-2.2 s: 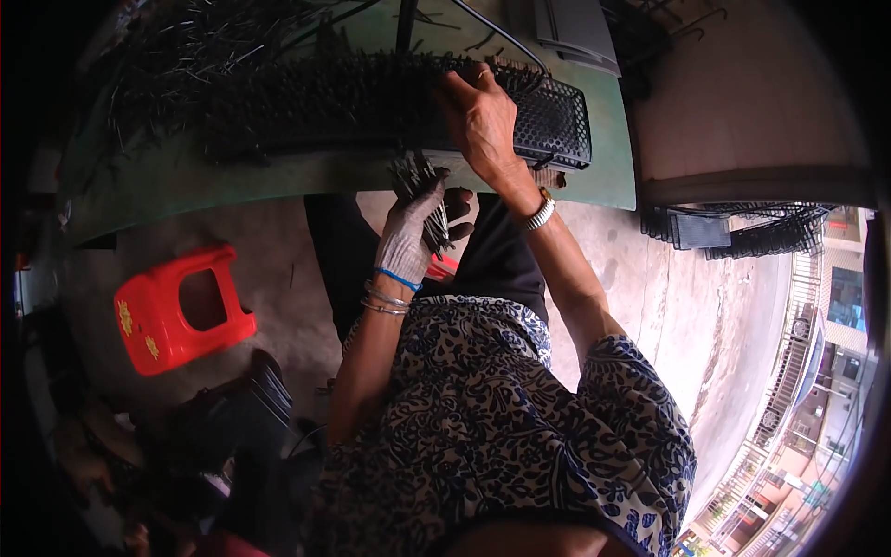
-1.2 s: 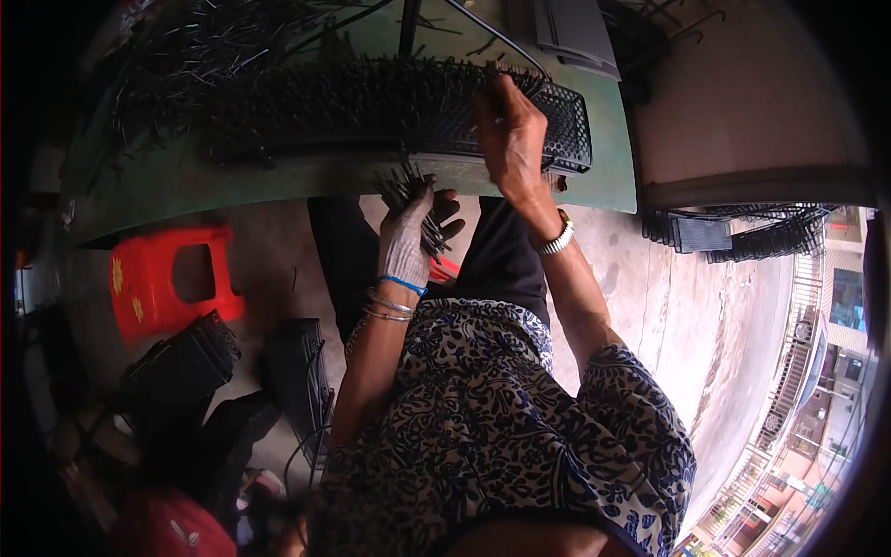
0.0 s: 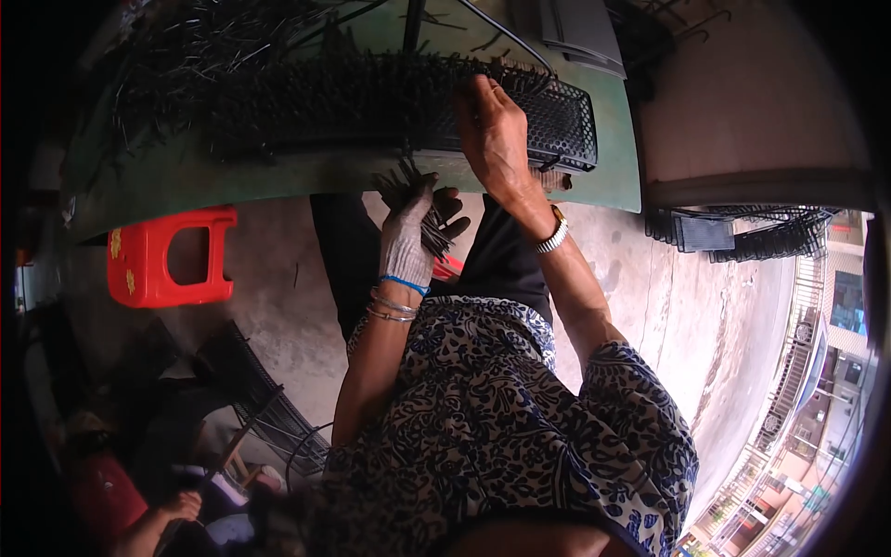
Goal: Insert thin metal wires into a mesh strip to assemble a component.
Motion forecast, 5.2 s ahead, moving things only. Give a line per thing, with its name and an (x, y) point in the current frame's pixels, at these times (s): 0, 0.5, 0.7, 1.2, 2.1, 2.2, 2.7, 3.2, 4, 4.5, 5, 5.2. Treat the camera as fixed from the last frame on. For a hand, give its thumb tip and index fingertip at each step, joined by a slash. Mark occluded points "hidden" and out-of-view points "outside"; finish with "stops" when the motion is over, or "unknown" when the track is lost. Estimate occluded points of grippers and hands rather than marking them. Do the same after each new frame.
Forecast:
bundle of thin dark wires: (422, 206) (422, 207) (426, 206) (442, 201) (437, 203) (436, 205) (432, 200) (433, 204) (427, 207) stops
left hand: (425, 184)/(435, 177) (430, 182)/(438, 179) (439, 184)/(447, 182) (454, 177)/(460, 178) (445, 176)/(452, 180) (452, 176)/(459, 180) (443, 176)/(452, 181) (447, 183)/(455, 183) (441, 180)/(454, 182) stops
right hand: (461, 98)/(464, 94) (441, 115)/(445, 98) (446, 166)/(447, 161) (496, 85)/(499, 84) (458, 131)/(465, 129) (462, 147)/(460, 148) (471, 92)/(473, 83) (458, 155)/(455, 147) (457, 122)/(465, 112) (468, 142)/(467, 138) (461, 103)/(461, 88) (454, 102)/(454, 91)

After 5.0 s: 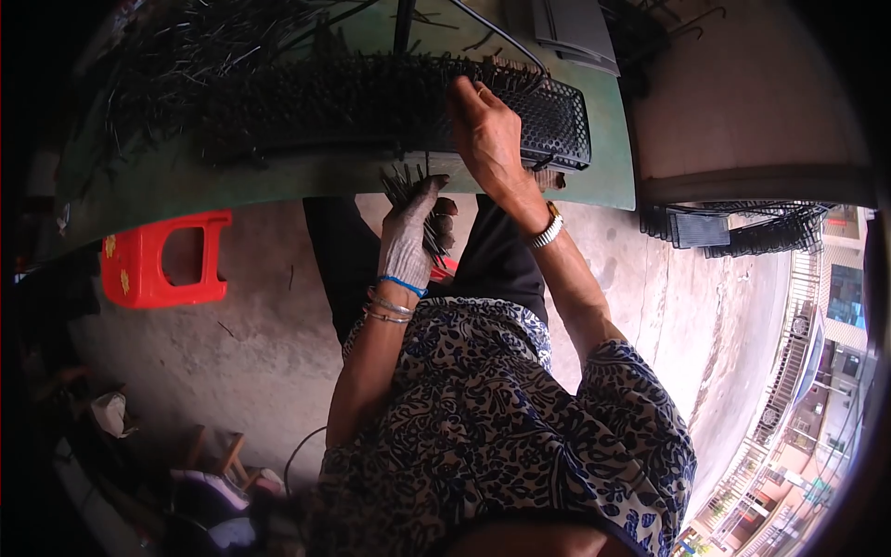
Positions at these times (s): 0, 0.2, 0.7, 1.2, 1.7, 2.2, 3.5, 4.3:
bundle of thin dark wires: (420, 207) (421, 208) (424, 207) (419, 206) (438, 202) (462, 185) (462, 180) (456, 180)
left hand: (431, 182)/(443, 181) (433, 182)/(447, 182) (437, 182)/(450, 184) (431, 183)/(445, 184) (457, 187)/(464, 189) (479, 154)/(486, 158) (483, 159)/(487, 174) (471, 157)/(481, 162)
right hand: (455, 101)/(455, 86) (448, 100)/(448, 89) (442, 159)/(440, 148) (459, 110)/(458, 106) (461, 156)/(459, 152) (542, 82)/(539, 75) (482, 137)/(481, 126) (503, 72)/(511, 66)

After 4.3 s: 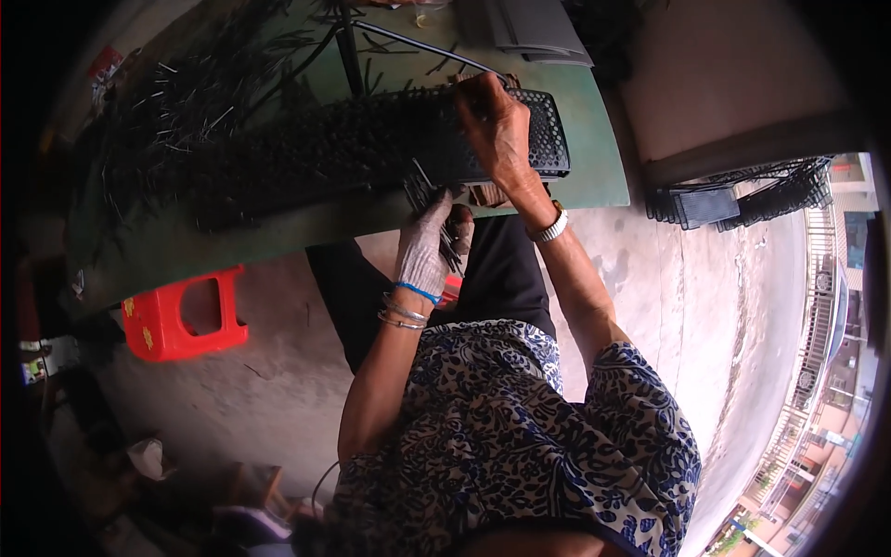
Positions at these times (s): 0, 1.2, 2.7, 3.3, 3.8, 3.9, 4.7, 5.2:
bundle of thin dark wires: (436, 213) (441, 213) (450, 214) (451, 214) (448, 213) (452, 212) (455, 207) (457, 203)
left hand: (445, 188)/(458, 190) (456, 194)/(465, 195) (461, 189)/(470, 194) (467, 192)/(475, 200) (467, 189)/(477, 198) (472, 189)/(481, 198) stops
right hand: (460, 96)/(466, 88) (459, 185)/(460, 182) (494, 84)/(493, 78) (487, 90)/(479, 82) (470, 160)/(465, 152) (473, 175)/(469, 169) (489, 157)/(487, 162) (485, 162)/(490, 170)

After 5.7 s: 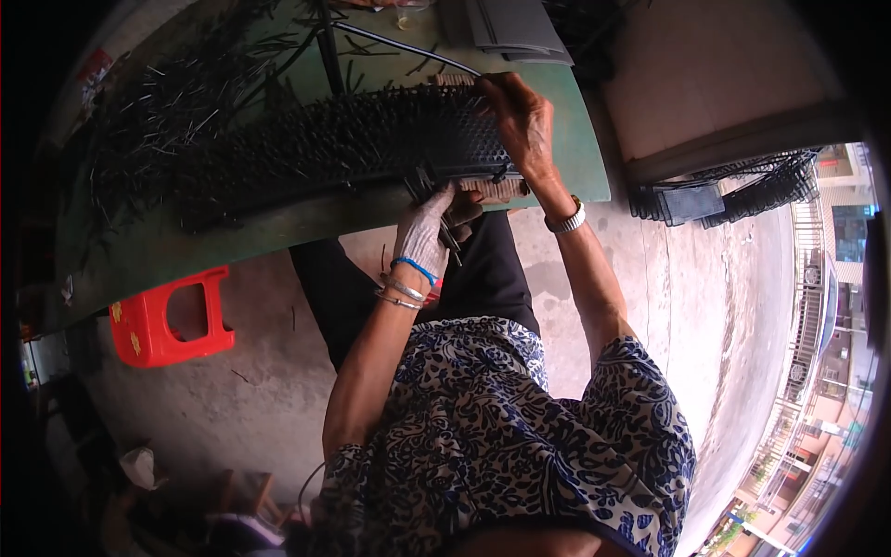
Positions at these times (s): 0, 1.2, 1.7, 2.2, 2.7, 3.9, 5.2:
bundle of thin dark wires: (436, 209) (439, 202) (436, 205) (434, 206) (441, 201) (440, 197) (447, 194)
right hand: (487, 86)/(481, 85) (461, 94)/(457, 85) (458, 95)/(453, 83) (464, 121)/(468, 111) (496, 83)/(497, 79) (469, 128)/(471, 118) (479, 112)/(482, 101)

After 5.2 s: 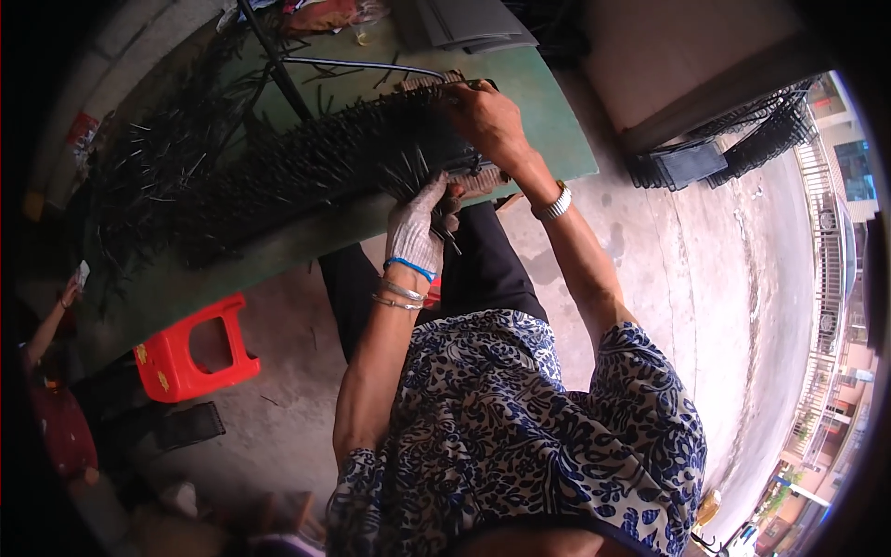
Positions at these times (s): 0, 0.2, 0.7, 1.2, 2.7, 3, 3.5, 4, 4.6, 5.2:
bundle of thin dark wires: (426, 195) (428, 191) (429, 204) (430, 190) (410, 189) (427, 205) (430, 198) (433, 189) (439, 187) (450, 190)
left hand: (440, 175)/(444, 178) (441, 173)/(443, 175) (426, 172)/(435, 176) (434, 164)/(444, 166) (429, 169)/(432, 175) (437, 177)/(443, 182) (442, 175)/(449, 180) (442, 164)/(449, 167) (442, 164)/(453, 167) (451, 163)/(464, 167)
right hand: (442, 110)/(444, 99) (443, 151)/(440, 142) (481, 65)/(483, 60) (450, 79)/(450, 72) (468, 114)/(467, 112) (480, 64)/(493, 62) (462, 77)/(471, 75) (460, 125)/(462, 126) (469, 76)/(473, 71) (456, 80)/(465, 77)

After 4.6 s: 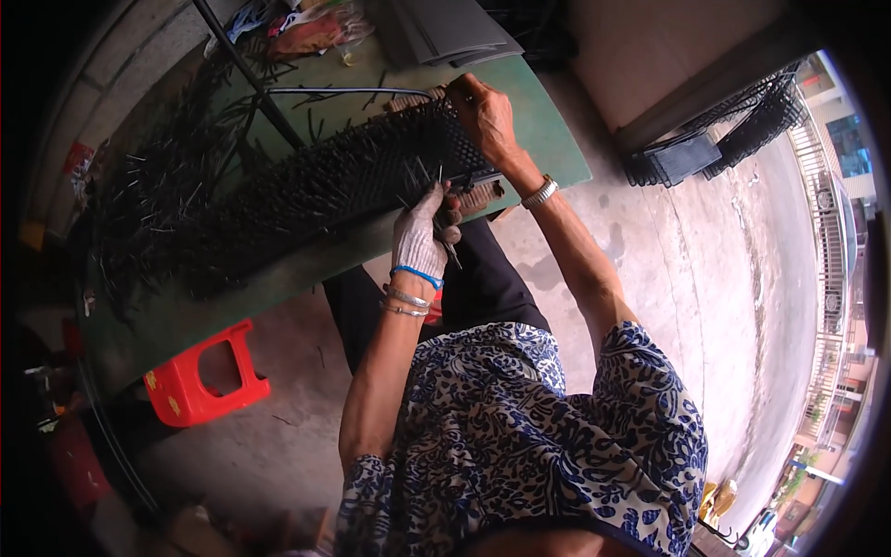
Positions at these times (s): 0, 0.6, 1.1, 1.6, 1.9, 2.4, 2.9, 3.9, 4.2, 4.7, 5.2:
bundle of thin dark wires: (434, 206) (445, 208) (444, 210) (450, 204) (453, 199) (450, 202) (447, 201) (459, 211) (460, 216) (457, 212) (455, 211)
left hand: (436, 183)/(447, 185) (445, 182)/(457, 185) (449, 178)/(459, 180) (453, 176)/(466, 181) (448, 171)/(464, 175) (447, 169)/(466, 177) (456, 175)/(462, 187) (450, 181)/(467, 182) (449, 183)/(465, 184) (448, 179)/(463, 183) (448, 174)/(462, 179)
right hand: (457, 92)/(461, 86) (445, 96)/(453, 93) (482, 142)/(480, 143) (483, 80)/(486, 80) (480, 84)/(480, 82) (464, 104)/(464, 98) (457, 158)/(457, 143) (482, 83)/(483, 78) (476, 90)/(478, 88) (472, 94)/(474, 92) (479, 84)/(486, 84)

